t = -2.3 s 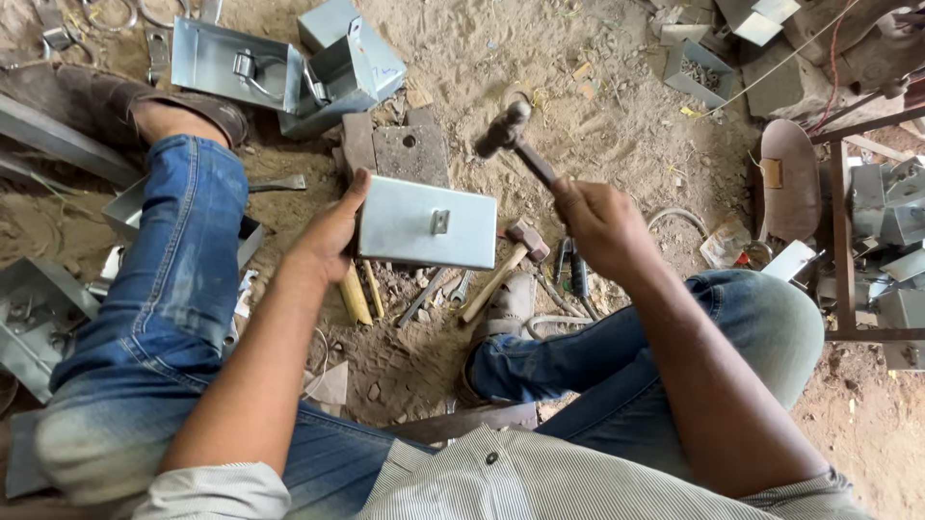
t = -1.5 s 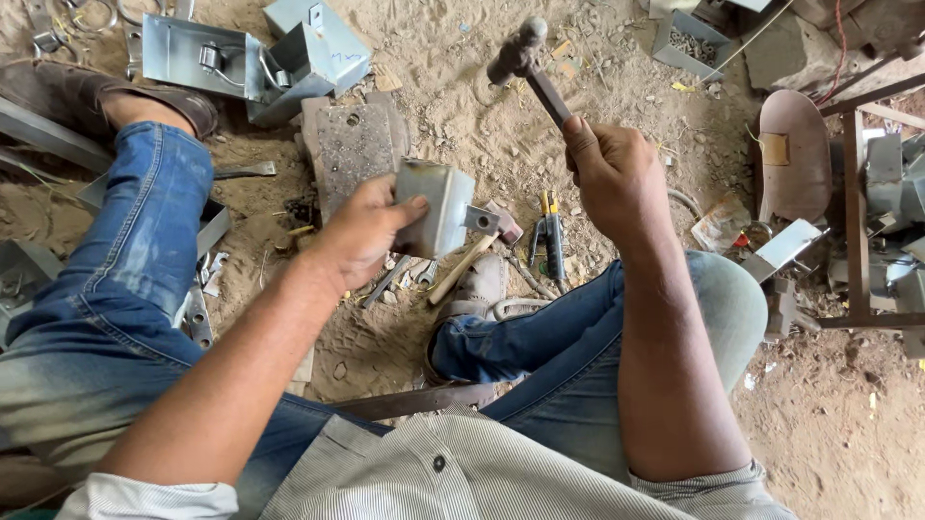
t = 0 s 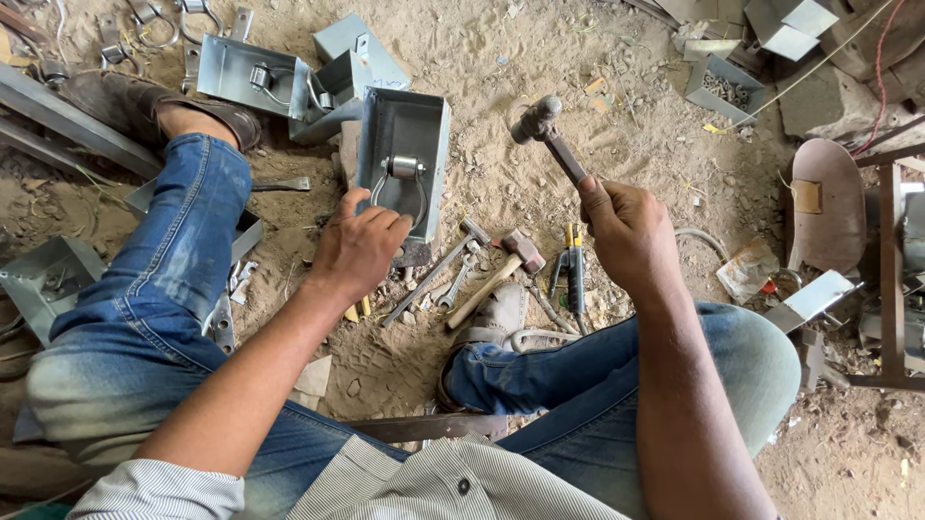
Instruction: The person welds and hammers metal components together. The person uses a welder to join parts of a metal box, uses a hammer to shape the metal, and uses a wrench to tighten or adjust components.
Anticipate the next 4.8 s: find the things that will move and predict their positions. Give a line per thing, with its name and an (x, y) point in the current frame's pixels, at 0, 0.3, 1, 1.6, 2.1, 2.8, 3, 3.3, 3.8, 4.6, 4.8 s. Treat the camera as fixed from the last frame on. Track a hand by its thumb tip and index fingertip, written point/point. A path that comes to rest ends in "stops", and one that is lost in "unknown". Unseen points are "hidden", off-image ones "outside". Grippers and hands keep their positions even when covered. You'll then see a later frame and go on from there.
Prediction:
galvanized metal box with tab and ring: (403, 166) (402, 174) (354, 161) (399, 195) (404, 193) (399, 195) (396, 197) (400, 194) (397, 192) (380, 187) (374, 187)
ball-peen hammer with metal handle: (561, 153) (559, 155) (500, 183) (485, 202) (490, 220) (488, 281) (478, 264) (474, 267) (472, 254) (483, 228) (478, 229)
left hand: (392, 226)/(405, 221) (394, 230)/(404, 230) (323, 203)/(330, 198) (377, 271)/(374, 238) (357, 231)/(376, 234) (359, 244)/(384, 238) (366, 245)/(384, 241) (366, 251)/(380, 225) (395, 262)/(394, 243) (387, 159)/(388, 138) (372, 153)/(368, 147)
right hand: (585, 177)/(591, 224) (583, 179)/(589, 226) (527, 209)/(533, 250) (504, 226)/(501, 259) (500, 250)/(494, 277) (483, 274)/(478, 293) (480, 266)/(474, 289) (475, 265)/(471, 288) (475, 251)/(467, 280) (487, 242)/(473, 267) (480, 242)/(472, 272)

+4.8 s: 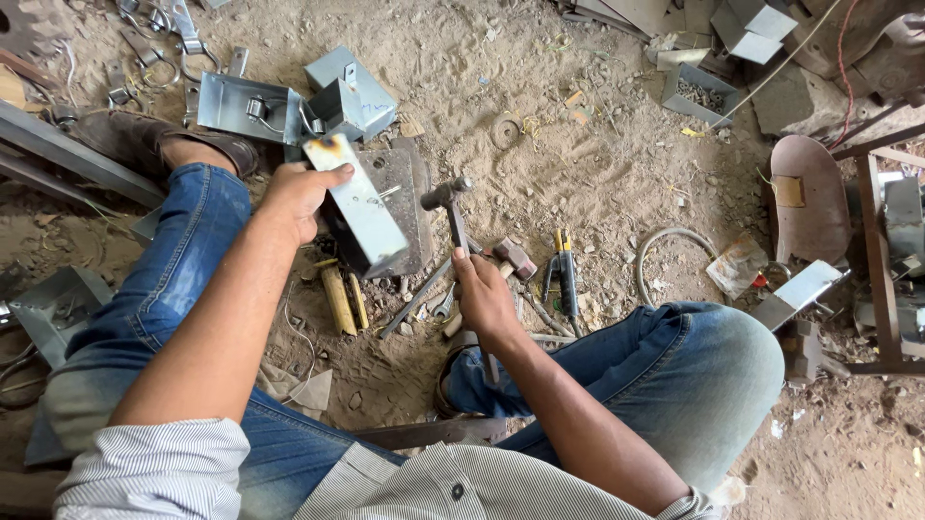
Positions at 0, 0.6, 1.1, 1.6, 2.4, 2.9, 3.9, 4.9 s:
galvanized metal box with tab and ring: (356, 204) (364, 210) (371, 209) (431, 215) (506, 246) (520, 246) (375, 196) (363, 206)
ball-peen hammer with metal handle: (458, 238) (435, 232) (463, 226) (443, 232) (632, 200) (644, 201) (469, 234) (445, 228)
left hand: (352, 171)/(349, 166) (362, 175)/(368, 174) (354, 202)/(355, 183) (359, 197)/(360, 184) (478, 244)/(465, 249) (498, 252)/(497, 256) (358, 237)/(357, 230) (361, 254)/(354, 255)
right hand: (460, 251)/(455, 280) (447, 253)/(447, 275) (475, 252)/(472, 273) (463, 249)/(460, 269) (631, 212)/(612, 230) (647, 215)/(624, 235) (485, 258)/(481, 282) (461, 247)/(464, 271)

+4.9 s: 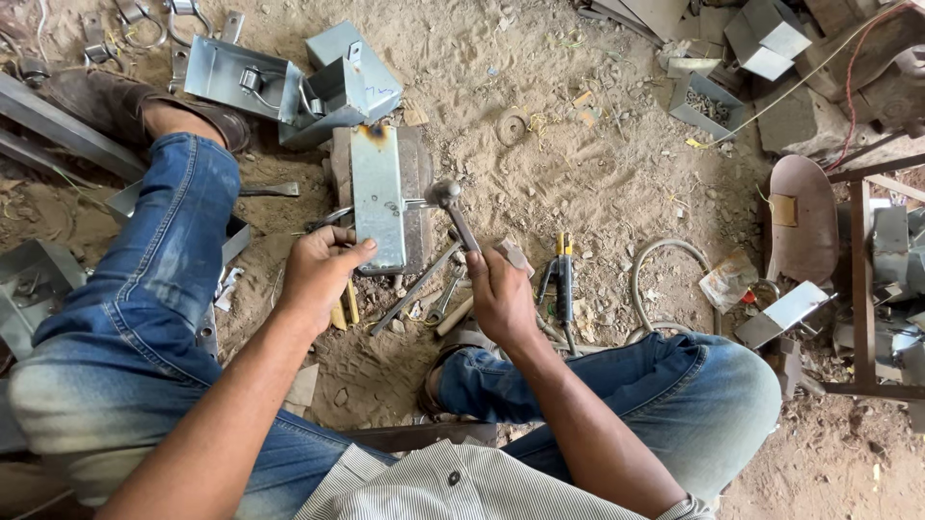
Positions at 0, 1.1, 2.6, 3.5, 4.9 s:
galvanized metal box with tab and ring: (377, 198) (383, 193) (395, 199) (395, 207) (404, 196)
ball-peen hammer with metal handle: (461, 228) (474, 227) (425, 183) (412, 204) (437, 329)
left hand: (372, 248)/(364, 248) (386, 259)/(389, 247) (321, 207)/(345, 203) (322, 206)/(352, 205) (337, 174)/(366, 176)
right hand: (477, 250)/(476, 274) (485, 249)/(480, 277) (471, 211)/(471, 243) (462, 228)/(469, 259) (433, 319)/(435, 323)

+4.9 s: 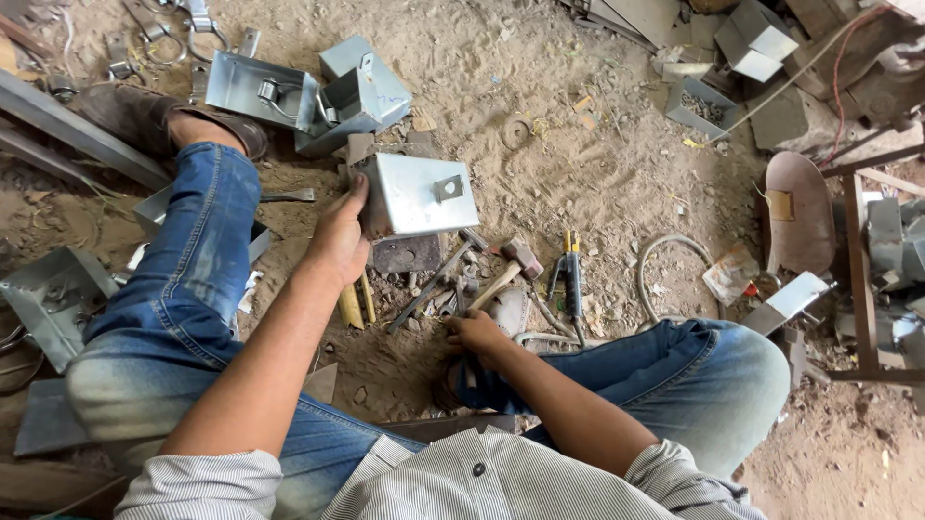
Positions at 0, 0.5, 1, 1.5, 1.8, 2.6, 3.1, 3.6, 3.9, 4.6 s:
galvanized metal box with tab and ring: (416, 196) (413, 197) (405, 186) (449, 199) (449, 211) (465, 220) (490, 222) (484, 260) (473, 263) (385, 184)
left hand: (353, 177)/(379, 180) (350, 180)/(383, 178) (356, 163)/(393, 165) (482, 238)/(469, 250) (476, 231)/(458, 230) (427, 186)/(414, 165) (432, 223)/(422, 216) (428, 357)/(407, 274) (425, 272)/(401, 262) (301, 150)/(337, 166)
right hand: (446, 318)/(448, 322) (446, 312)/(446, 310) (477, 261)/(482, 243) (494, 232)/(485, 239) (502, 243)/(494, 245) (506, 249)/(531, 229) (563, 218)/(561, 194) (539, 220)/(505, 222) (543, 203)/(489, 228) (566, 256)/(599, 254)

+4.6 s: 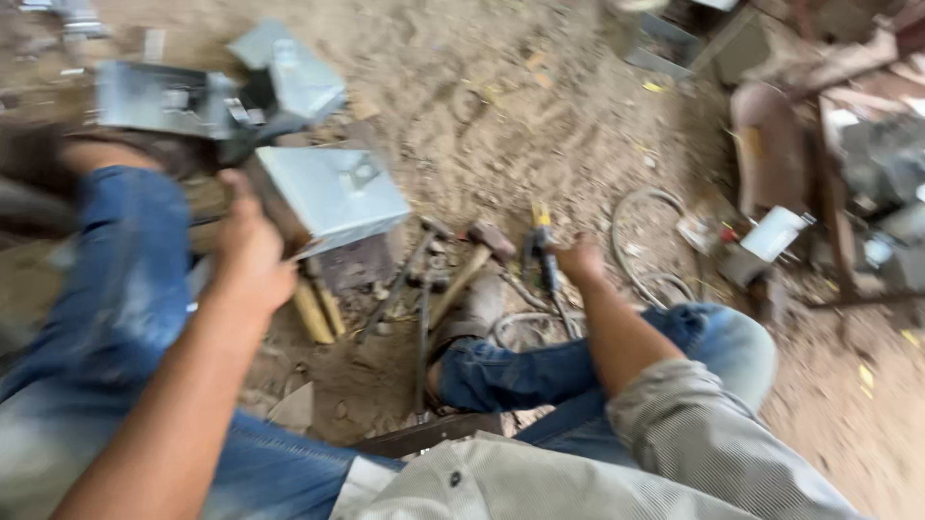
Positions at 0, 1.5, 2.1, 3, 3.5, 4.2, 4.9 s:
galvanized metal box with tab and ring: (327, 198) (343, 185) (333, 188) (320, 184) (320, 182) (317, 183) (330, 181)
yellow and black welding electrode holder: (543, 248) (507, 208) (455, 253) (528, 242) (527, 240) (527, 239) (501, 199)
left hand: (221, 176)/(272, 184) (279, 180)/(309, 174) (274, 174)/(309, 170) (264, 175)/(289, 170) (260, 172)/(286, 171) (261, 174)/(287, 167) (273, 174)/(294, 173)
right hand: (539, 243)/(574, 236) (535, 224)/(506, 202) (485, 235)/(460, 236) (515, 258)/(538, 254) (522, 256)/(538, 258) (528, 261)/(540, 263) (521, 209)/(490, 212)

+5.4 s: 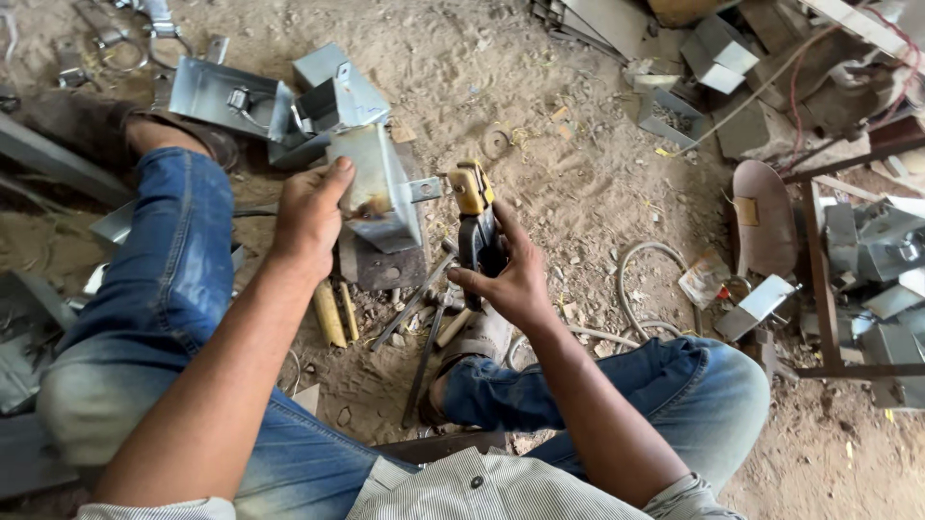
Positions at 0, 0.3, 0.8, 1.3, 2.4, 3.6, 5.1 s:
yellow and black welding electrode holder: (476, 228) (454, 241) (448, 232) (448, 229) (453, 227) (451, 226) (461, 219)
left hand: (344, 161)/(364, 173) (349, 163)/(366, 185) (358, 161)/(365, 195) stops
right hand: (451, 275)/(496, 201) (439, 276)/(475, 227) (435, 263)/(461, 225) (435, 264)/(469, 217) (442, 260)/(471, 214) (444, 259)/(469, 215) (451, 255)/(480, 208)

